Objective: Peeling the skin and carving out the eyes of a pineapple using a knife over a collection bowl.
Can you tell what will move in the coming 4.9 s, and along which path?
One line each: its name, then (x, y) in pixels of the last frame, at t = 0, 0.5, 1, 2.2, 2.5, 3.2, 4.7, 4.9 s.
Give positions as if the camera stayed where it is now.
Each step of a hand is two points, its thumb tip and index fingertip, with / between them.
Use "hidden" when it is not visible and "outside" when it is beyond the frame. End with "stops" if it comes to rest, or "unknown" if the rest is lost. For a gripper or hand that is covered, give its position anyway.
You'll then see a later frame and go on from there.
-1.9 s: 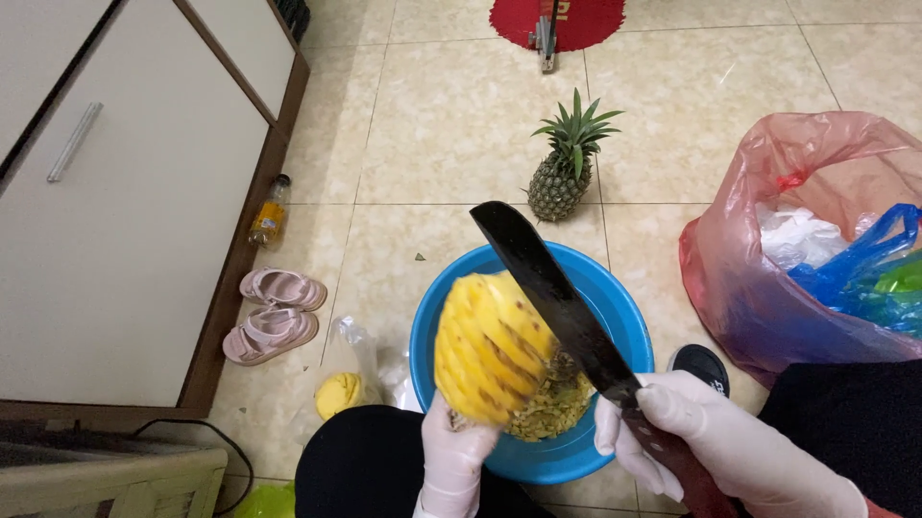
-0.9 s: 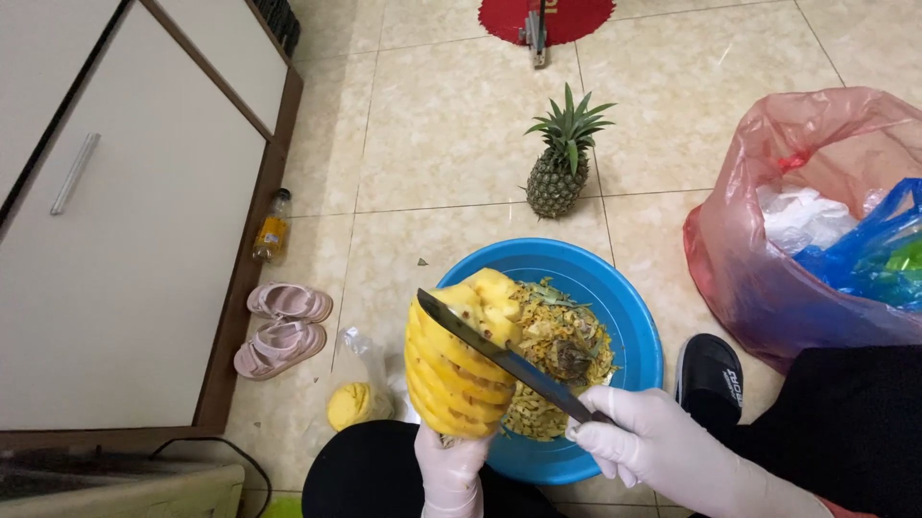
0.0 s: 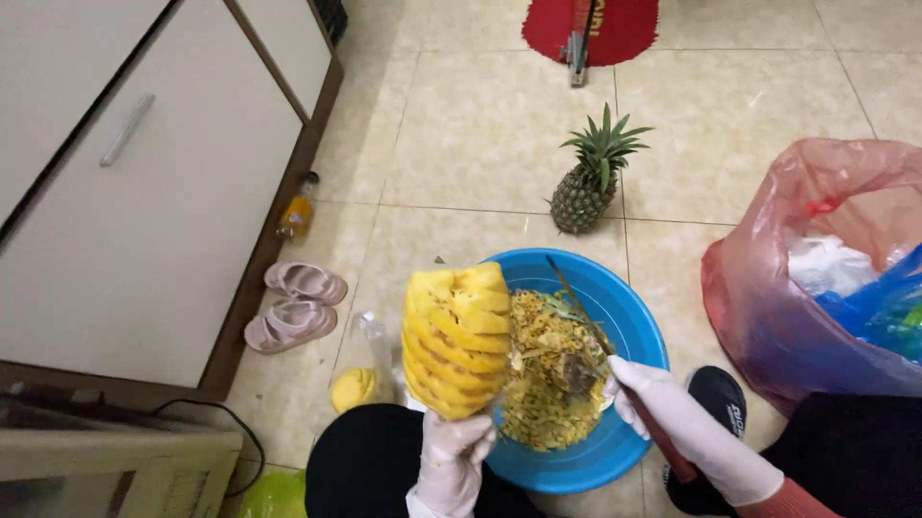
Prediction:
large knife with wooden handle: (605, 348) (595, 400) (610, 375) (624, 365) (646, 347) (615, 292) (359, 271) (378, 257)
peeled spiral-cut pineapple: (457, 340) (434, 315) (246, 314) (435, 244) (485, 213) (238, 423) (347, 335) (352, 335)
clear plastic bag: (375, 342) (375, 342) (375, 342) (375, 342) (375, 342) (375, 342) (376, 332) (381, 324)
left hand: (486, 423)/(486, 391) (461, 403)/(451, 360) (298, 395)/(324, 374) (473, 321)/(470, 312) (528, 288)/(523, 270) (277, 485)/(278, 468) (339, 335)/(338, 347) (346, 343)/(345, 352)
right hand: (620, 357)/(612, 395) (611, 419)/(638, 423) (630, 394)/(653, 393) (677, 349)/(684, 325) (652, 361)/(664, 328) (617, 330)/(618, 336) (365, 319)/(371, 310) (373, 306)/(380, 295)

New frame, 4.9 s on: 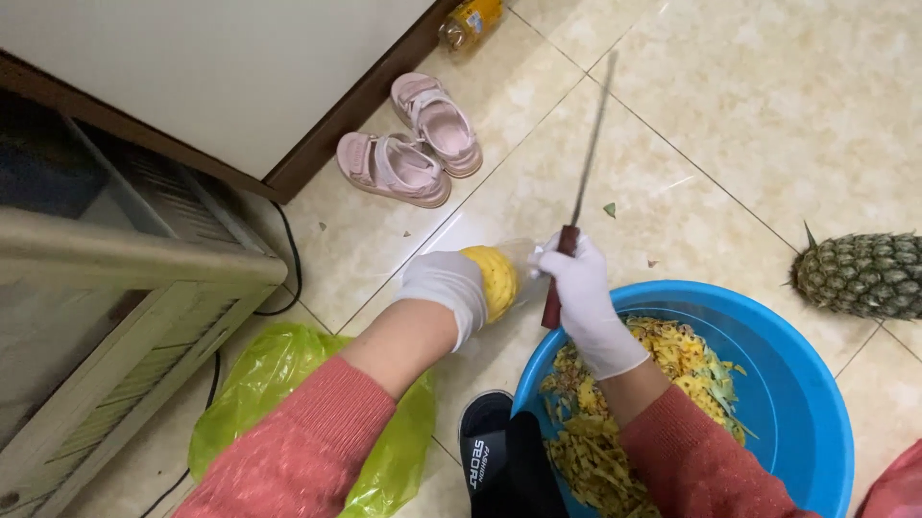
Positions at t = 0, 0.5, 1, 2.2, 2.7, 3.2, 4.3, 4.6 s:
large knife with wooden handle: (579, 201) (594, 196) (637, 194) (546, 302) (551, 319) (502, 340) (484, 311) (472, 302)
peeled spiral-cut pineapple: (487, 282) (500, 288) (507, 275) (500, 276) (488, 285) (486, 280) (482, 275) (487, 270)
clear plastic bag: (519, 273) (521, 273) (537, 264) (523, 265) stops
left hand: (478, 295)/(465, 292) (494, 294)/(482, 288) (489, 282)/(481, 274) (495, 281)/(477, 267) (463, 291)/(450, 272) (460, 286)/(451, 268) (458, 269)/(442, 260) (450, 264)/(435, 258)
right hand: (531, 259)/(549, 252) (537, 263)/(555, 253) (575, 257)/(587, 247) (541, 348)/(515, 335) (526, 378)/(511, 338) (505, 362)/(494, 371) (474, 323)/(467, 337) (464, 309)/(456, 323)

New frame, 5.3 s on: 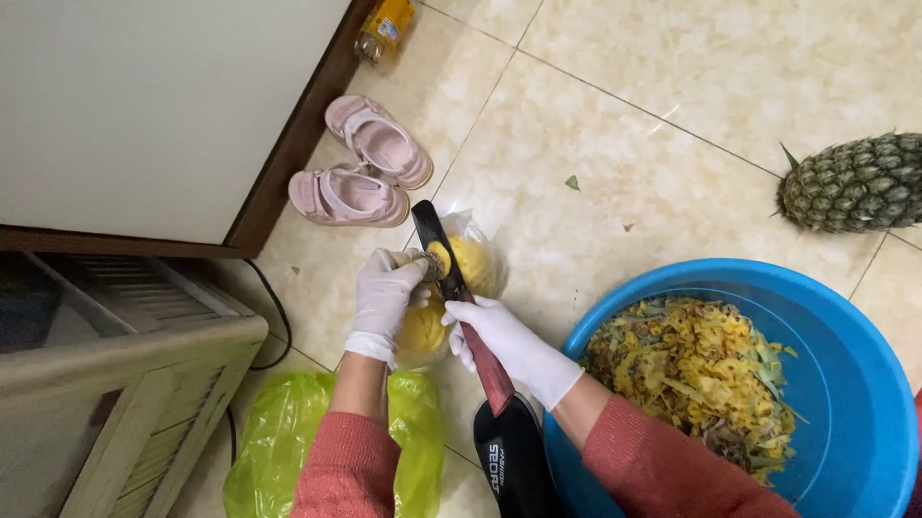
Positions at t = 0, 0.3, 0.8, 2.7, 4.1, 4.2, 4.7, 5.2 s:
large knife with wooden handle: (460, 299) (466, 314) (476, 311) hidden outside outside outside outside
unpeeled green pineapple: (856, 183) (856, 183) (856, 183) (856, 183) (856, 183) (856, 183) (919, 137) (908, 146)
left hand: (423, 262)/(411, 265) (418, 264)/(404, 272) (381, 320)/(393, 325) (668, 345)/(655, 230) (825, 453)/(811, 428) (845, 439)/(832, 415) (845, 427)/(855, 396) (897, 392)/(893, 385)
right hand: (449, 305)/(449, 320) (458, 324)/(459, 338) (471, 317)/(467, 332) outside outside outside outside outside

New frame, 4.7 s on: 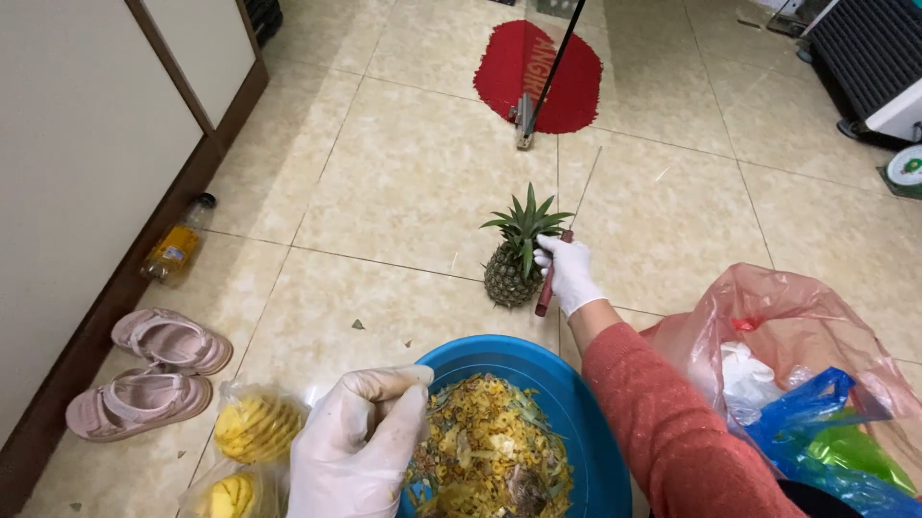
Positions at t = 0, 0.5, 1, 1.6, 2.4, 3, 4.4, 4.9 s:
large knife with wooden handle: (571, 230) (588, 230) (809, 124) outside outside (710, 422) (696, 436) (680, 438)
unpeeled green pineapple: (514, 270) (515, 276) (583, 305) outside outside (628, 506) outside outside
left hand: (417, 404)/(423, 388) (417, 372)/(421, 371) (548, 393)/(428, 241) outside/(570, 497) outside/(555, 489) outside/(501, 466) outside/(539, 512) outside/(561, 479)
right hand: (544, 235)/(544, 240) (558, 242)/(561, 238) (723, 178)/(727, 162) outside outside (710, 498)/outside outside/(635, 494) outside/(633, 500)

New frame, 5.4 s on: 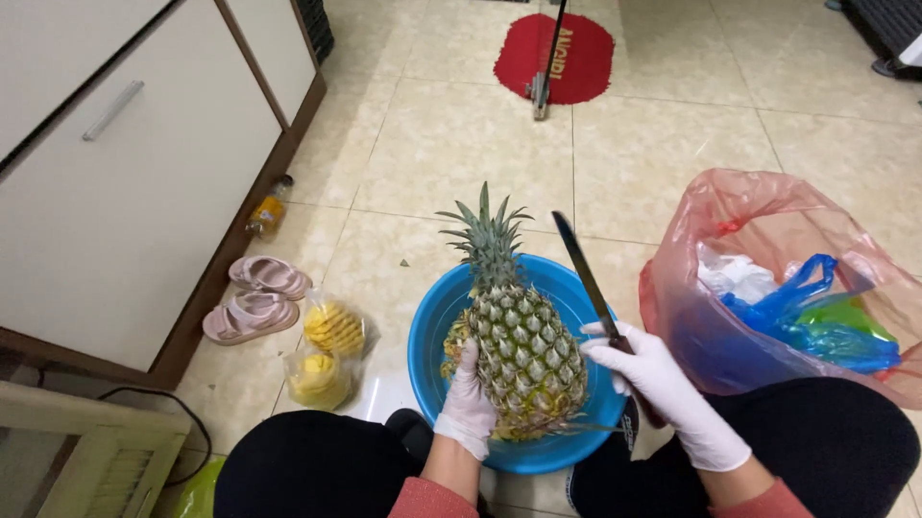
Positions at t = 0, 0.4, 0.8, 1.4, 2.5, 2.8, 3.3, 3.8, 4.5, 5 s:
large knife with wooden handle: (604, 312) (572, 336) (560, 367) (538, 380) (542, 360) (546, 361) (536, 363) (560, 361) (554, 360) (605, 367)
unpeeled green pineapple: (523, 355) (502, 380) (502, 414) (499, 427) (516, 419) (502, 412) (497, 411) (505, 391) (512, 401) (523, 402)
left hand: (473, 344)/(511, 319) (490, 358)/(476, 340) (480, 393)/(466, 365) (492, 398)/(463, 391) (548, 412)/(495, 372) (539, 408)/(481, 363) (525, 400)/(472, 362) (537, 420)/(491, 352) (536, 443)/(505, 362) (526, 423)/(517, 360)
right hand: (593, 352)/(584, 337) (599, 363)/(604, 377) (578, 385)/(606, 387) (546, 396)/(578, 404) (540, 366)/(573, 381) (556, 355)/(590, 380) (533, 370)/(566, 378) (570, 360)/(617, 387) (560, 351)/(599, 378) (545, 372)/(579, 378)

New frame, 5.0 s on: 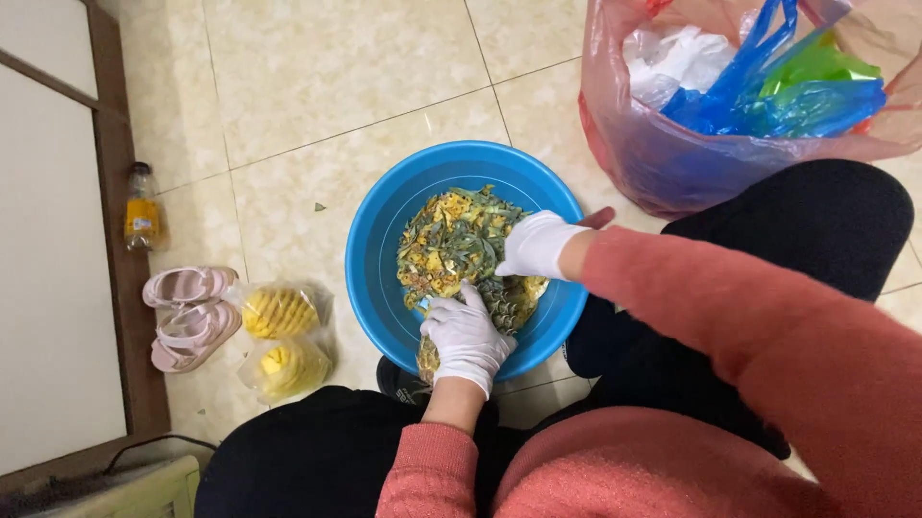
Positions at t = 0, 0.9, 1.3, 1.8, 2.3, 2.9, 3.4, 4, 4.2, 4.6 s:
large knife with wooden handle: (555, 237) (546, 284) (510, 290) (460, 288) (522, 234) (482, 256) (533, 290) (490, 260) (507, 261) (521, 271)
unpeeled green pineapple: (483, 314) (449, 341) (431, 345) (411, 330) (471, 355) (497, 360) (476, 356) (484, 360) (472, 354) (476, 353)
left hand: (494, 329)/(457, 277) (452, 303)/(459, 283) (430, 302)/(461, 273) (406, 330)/(450, 291) (423, 329)/(446, 301) (443, 340)/(487, 321) (437, 338)/(439, 310) (446, 341)/(452, 315) (470, 321)/(429, 294) (490, 326)/(428, 291)
right hand: (494, 271)/(532, 258) (547, 287)/(560, 322) (525, 308)/(544, 308) (471, 294)/(496, 307) (539, 242)/(558, 285) (492, 263)/(523, 269) (561, 303)/(592, 300) (487, 252)/(538, 273) (533, 271)/(570, 280) (528, 286)/(566, 276)

